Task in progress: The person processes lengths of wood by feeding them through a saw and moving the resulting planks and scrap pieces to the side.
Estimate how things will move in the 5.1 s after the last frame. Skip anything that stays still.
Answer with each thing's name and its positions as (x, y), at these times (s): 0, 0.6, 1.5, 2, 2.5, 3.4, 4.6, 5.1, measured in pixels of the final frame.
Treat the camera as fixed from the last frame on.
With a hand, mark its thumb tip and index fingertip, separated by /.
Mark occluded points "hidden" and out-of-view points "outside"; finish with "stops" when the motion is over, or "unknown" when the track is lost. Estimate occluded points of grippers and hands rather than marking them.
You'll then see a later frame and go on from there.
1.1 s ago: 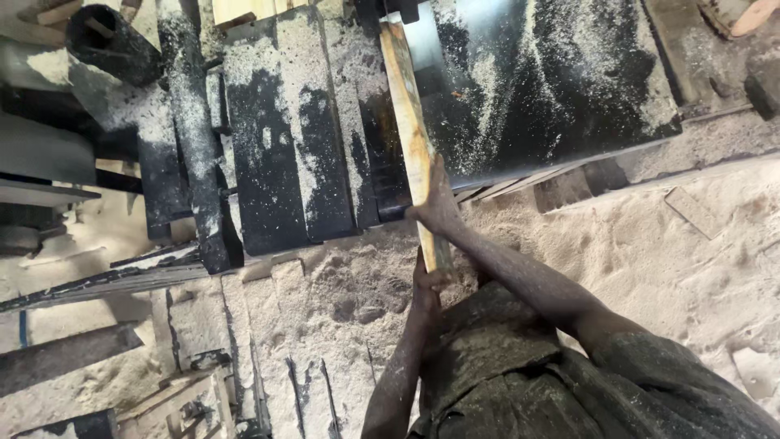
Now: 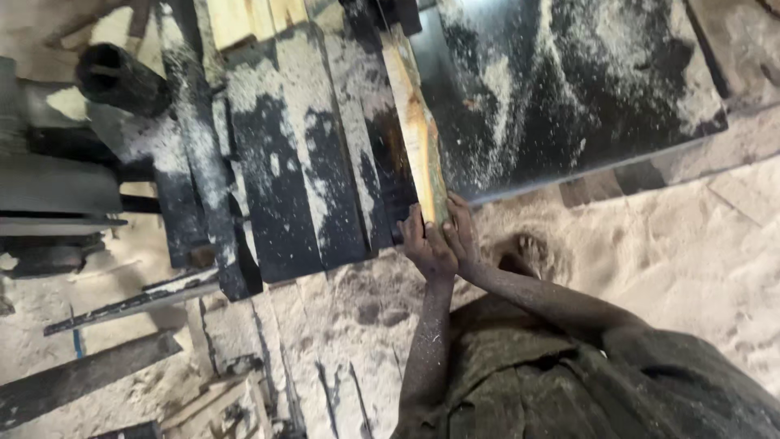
wood slab with bark edge: (416, 119) (412, 104) (408, 55) hidden hidden hidden hidden hidden
thin wood slab with bark edge: hidden hidden hidden (546, 149) (420, 269) (345, 164) (333, 102) (357, 33)
left hand: (429, 228)/(420, 209) (411, 173)/(401, 157) (426, 217)/(382, 200) (510, 316)/(499, 281) outside/(452, 420) (390, 327)/(368, 293) (364, 213)/(342, 202) (355, 197)/(332, 188)
right hand: (444, 232)/(444, 207) (420, 176)/(425, 153) unknown

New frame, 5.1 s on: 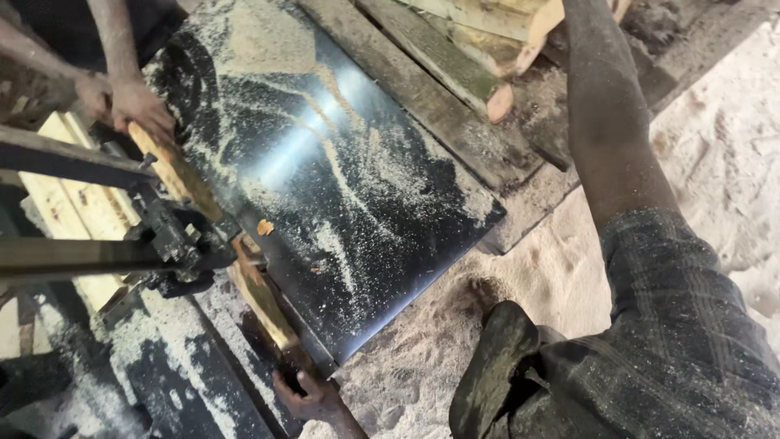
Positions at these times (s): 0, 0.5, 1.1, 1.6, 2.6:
pale wood plank with bark edge: hidden (395, 175) (306, 376) (255, 341) (239, 291)
left hand: (295, 374)/(274, 374) (372, 330)/(339, 330) outside outside/(322, 421) (295, 362)/(283, 354)
right hand: (442, 48)/outside (422, 264)/(425, 229) outside/(337, 389) (289, 396)/(287, 341) (297, 356)/(292, 338)

